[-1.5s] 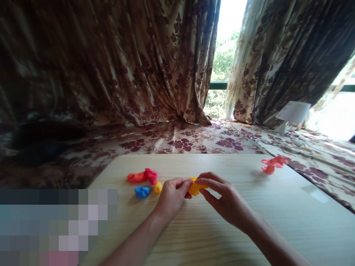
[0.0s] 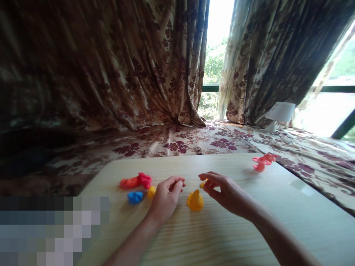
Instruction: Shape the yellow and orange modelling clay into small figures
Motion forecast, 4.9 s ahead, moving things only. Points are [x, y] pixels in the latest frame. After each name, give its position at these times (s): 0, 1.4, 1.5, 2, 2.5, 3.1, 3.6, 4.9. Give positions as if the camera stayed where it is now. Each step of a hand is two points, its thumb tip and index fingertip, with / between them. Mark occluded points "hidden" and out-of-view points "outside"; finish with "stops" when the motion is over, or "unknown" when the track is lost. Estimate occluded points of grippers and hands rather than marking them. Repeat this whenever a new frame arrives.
large yellow clay cone figure: [195, 200] [202, 190] [201, 190] [200, 188] [198, 189] [199, 191] [197, 187] [195, 191]
left hand: [184, 181]/[187, 181] [196, 199]/[207, 191] [195, 198]/[205, 189] [195, 196]/[201, 188] [195, 195]/[199, 186] [197, 198]/[198, 192] [195, 195]/[199, 187] [196, 197]/[196, 190]
right hand: [206, 188]/[196, 180] [202, 177]/[205, 189] [206, 171]/[205, 187] [204, 174]/[208, 190] [201, 178]/[204, 192] [200, 176]/[203, 191] [200, 177]/[206, 191] [198, 182]/[201, 193]

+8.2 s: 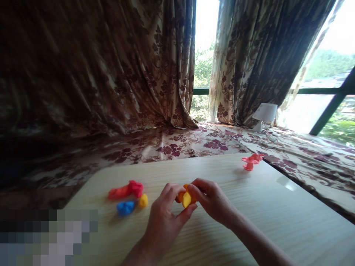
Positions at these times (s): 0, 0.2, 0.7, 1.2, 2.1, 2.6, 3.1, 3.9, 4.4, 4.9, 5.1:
left hand: [190, 202]/[189, 195] [188, 201]/[190, 195] [186, 200]/[187, 195] [185, 200]/[183, 198] [186, 208]/[189, 193] [182, 201]/[186, 189] [184, 197]/[183, 189] unknown
right hand: [189, 186]/[192, 198] [191, 184]/[195, 197] [193, 179]/[196, 196] [194, 178]/[195, 194] [188, 191]/[190, 196] [189, 185]/[191, 198] [190, 184]/[185, 187] [195, 186]/[186, 182] [192, 186]/[190, 196] [189, 188]/[188, 198] [193, 182]/[191, 193]

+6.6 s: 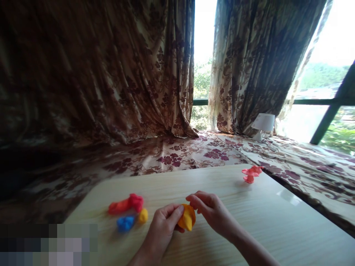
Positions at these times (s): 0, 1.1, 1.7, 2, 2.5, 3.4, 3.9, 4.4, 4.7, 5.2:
large yellow clay cone figure: [187, 216] [188, 212] [188, 218] [188, 216] [185, 212] [185, 209] [188, 213] [188, 209] [186, 212] [184, 218]
left hand: [186, 204]/[192, 210] [185, 204]/[191, 204] [187, 206]/[193, 208] [185, 205]/[192, 210] [183, 202]/[189, 204] [182, 203]/[188, 205] [186, 207]/[189, 207] [182, 203]/[187, 205] [185, 215]/[188, 202] [183, 219]/[187, 212]
right hand: [189, 198]/[190, 212] [190, 196]/[191, 209] [188, 203]/[188, 213] [190, 198]/[189, 211] [189, 201]/[190, 210] [189, 199]/[189, 209] [189, 199]/[192, 209] [190, 196]/[193, 213] [189, 201]/[192, 217] [198, 202]/[189, 203]

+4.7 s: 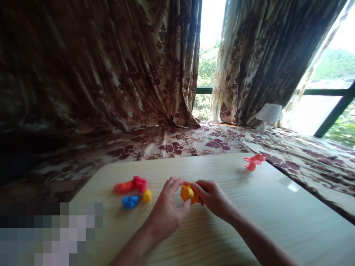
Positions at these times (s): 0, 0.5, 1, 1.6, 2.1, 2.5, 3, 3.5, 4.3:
large yellow clay cone figure: [189, 194] [186, 199] [186, 200] [185, 201] [185, 200] [185, 200] [185, 199] [191, 198] [184, 204]
left hand: [188, 197]/[191, 185] [186, 200]/[189, 194] [183, 198]/[188, 189] [182, 206]/[189, 193] [165, 177]/[167, 167] [177, 198]/[182, 183] [183, 201]/[189, 190] [186, 202]/[193, 191] [184, 206]/[187, 198]
right hand: [192, 184]/[194, 199] [200, 186]/[191, 186] [204, 207]/[188, 209] [216, 176]/[206, 174] [211, 178]/[203, 177] [204, 207]/[191, 214] [202, 207]/[188, 215] [196, 186]/[197, 199] [198, 186]/[203, 199]

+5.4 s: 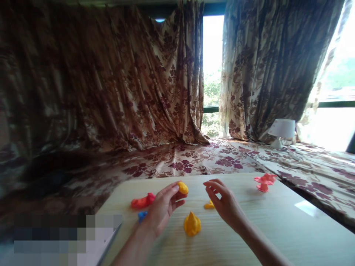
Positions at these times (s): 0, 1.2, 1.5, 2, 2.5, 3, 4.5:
yellow clay ball: [183, 188] [171, 198] [179, 205] [166, 202] hidden hidden hidden
small flat yellow clay piece: [209, 205] [198, 188] [177, 201] hidden hidden hidden hidden
left hand: [179, 187]/[182, 184] [169, 188]/[177, 191] [181, 192]/[189, 194] [168, 187]/[170, 194] [173, 186]/[195, 194] [166, 191]/[170, 189] [185, 211]/[186, 199]
right hand: [208, 188]/[202, 186] [200, 194]/[196, 193] [182, 203]/[179, 205] [200, 193]/[191, 187] [187, 210]/[179, 195] [215, 174]/[222, 194] [222, 216]/[213, 206]

